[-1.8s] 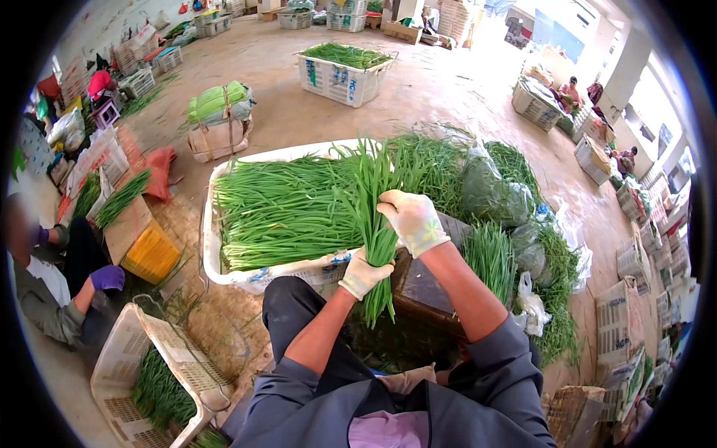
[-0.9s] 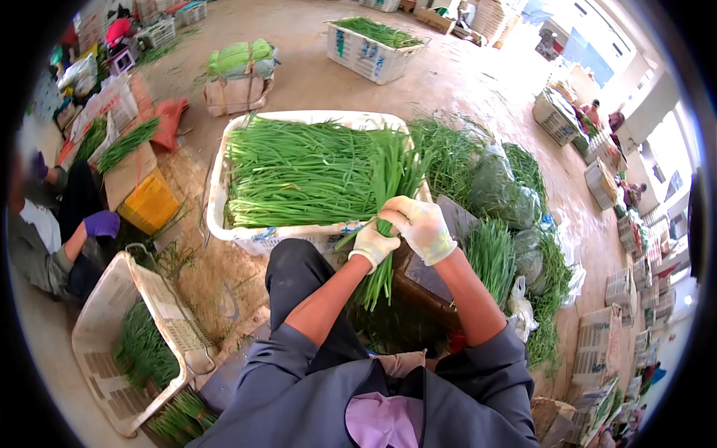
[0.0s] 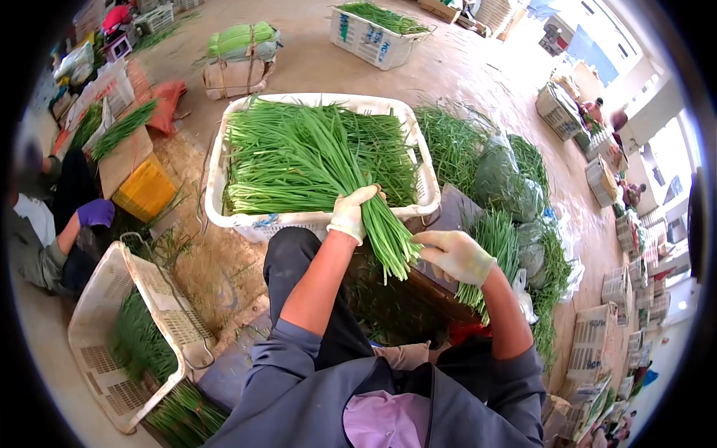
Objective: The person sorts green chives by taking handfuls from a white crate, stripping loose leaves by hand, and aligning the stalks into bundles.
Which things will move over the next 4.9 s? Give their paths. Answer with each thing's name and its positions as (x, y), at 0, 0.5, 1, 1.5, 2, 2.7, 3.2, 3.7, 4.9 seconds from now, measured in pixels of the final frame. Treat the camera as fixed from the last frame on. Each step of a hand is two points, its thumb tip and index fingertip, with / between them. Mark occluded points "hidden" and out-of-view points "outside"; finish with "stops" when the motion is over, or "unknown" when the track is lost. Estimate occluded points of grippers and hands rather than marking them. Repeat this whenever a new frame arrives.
bunch of green chives: (350, 185) (345, 177) (358, 186) (389, 189) (392, 217) (390, 219) (391, 220) (392, 221) (388, 215)
left hand: (371, 187)/(376, 188) (370, 187)/(368, 183) (383, 196)/(382, 195) (373, 200)/(385, 198) (375, 246)/(399, 246) (383, 265)/(395, 256) (396, 264)/(401, 254) (398, 262)/(403, 254) (378, 253)/(394, 246)
right hand: (427, 247)/(418, 237) (432, 261)/(427, 265) (414, 258)/(435, 220) (386, 255)/(388, 238) (402, 244)/(393, 240) (401, 252)/(401, 234) (402, 255)/(405, 242) (408, 303)/(410, 299) (407, 250)/(412, 237)

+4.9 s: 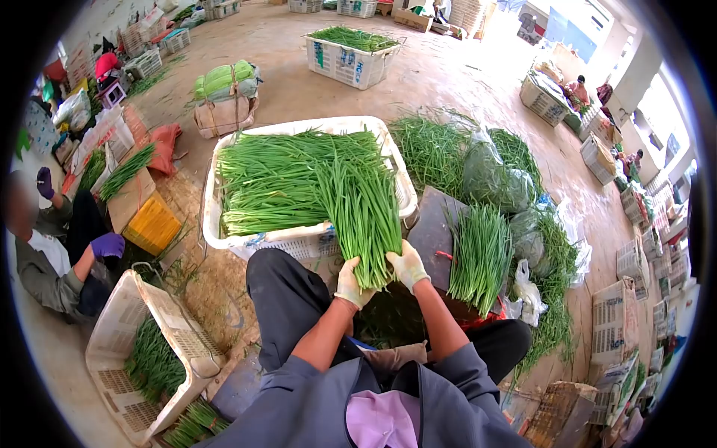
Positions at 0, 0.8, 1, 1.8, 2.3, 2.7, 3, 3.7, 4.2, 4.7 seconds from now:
bunch of green chives: (364, 222) (361, 222) (362, 225) (364, 224) (396, 217) (349, 227) (318, 215) (302, 214) (298, 206) (306, 208)
left hand: (358, 258)/(374, 249) (353, 256)/(370, 249) (359, 255)/(373, 252) (374, 259)/(378, 251) (367, 249)/(370, 248) (349, 215)/(360, 195) (320, 205)/(326, 181) (306, 201)/(306, 181) (316, 198)/(314, 195) (322, 208)/(313, 185)
right hand: (386, 252)/(391, 239) (364, 259)/(372, 254) (368, 260)/(373, 255) (396, 263)/(404, 255) (395, 244)/(390, 244) (385, 255)/(367, 262) (412, 257)/(415, 240) (423, 289)/(418, 287) (365, 283)/(366, 278) (372, 259)/(376, 248)

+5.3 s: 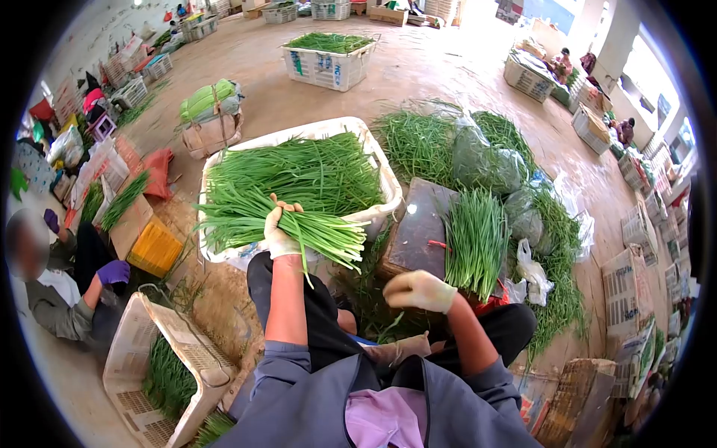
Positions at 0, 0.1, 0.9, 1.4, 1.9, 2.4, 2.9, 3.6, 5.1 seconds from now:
bunch of green chives: (285, 222) (287, 222) (292, 225) (293, 224) (293, 223) (291, 221) (293, 224) (305, 213) (363, 230)
left hand: (279, 209)/(273, 195) (281, 207)/(277, 194) (283, 214)/(283, 192) (289, 215)/(285, 192) (294, 216)/(288, 195) (300, 218)/(294, 196) (308, 221)/(304, 198) (318, 213)/(317, 197) (369, 259)/(370, 252)
right hand: (394, 303)/(387, 295) (382, 280)/(379, 273) (370, 264)/(370, 263) (371, 270)/(372, 269) (370, 262)/(376, 257) (364, 260)/(367, 255) (362, 260)/(364, 256) (359, 268)/(381, 220) (362, 252)/(357, 253)

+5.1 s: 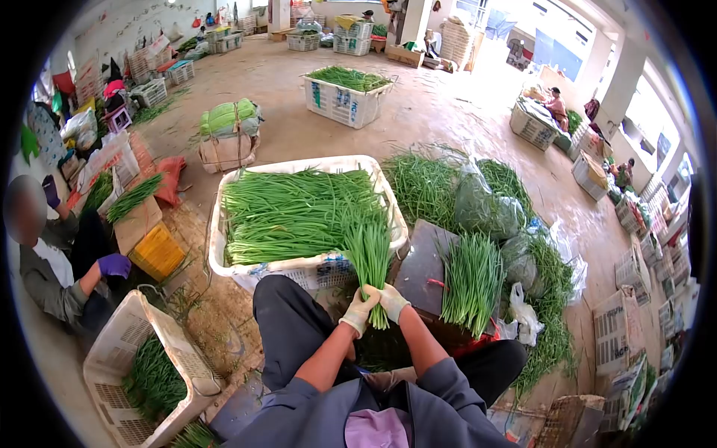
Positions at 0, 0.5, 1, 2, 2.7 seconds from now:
left hand: (374, 291)/(374, 284) (379, 312)/(381, 302) (378, 311)/(378, 299) (374, 301)/(372, 292) (373, 299)/(367, 290)
right hand: (368, 284)/(363, 284) (380, 289)/(389, 288) (355, 214)/(353, 211) (358, 311)/(351, 305) (340, 318)/(335, 315)

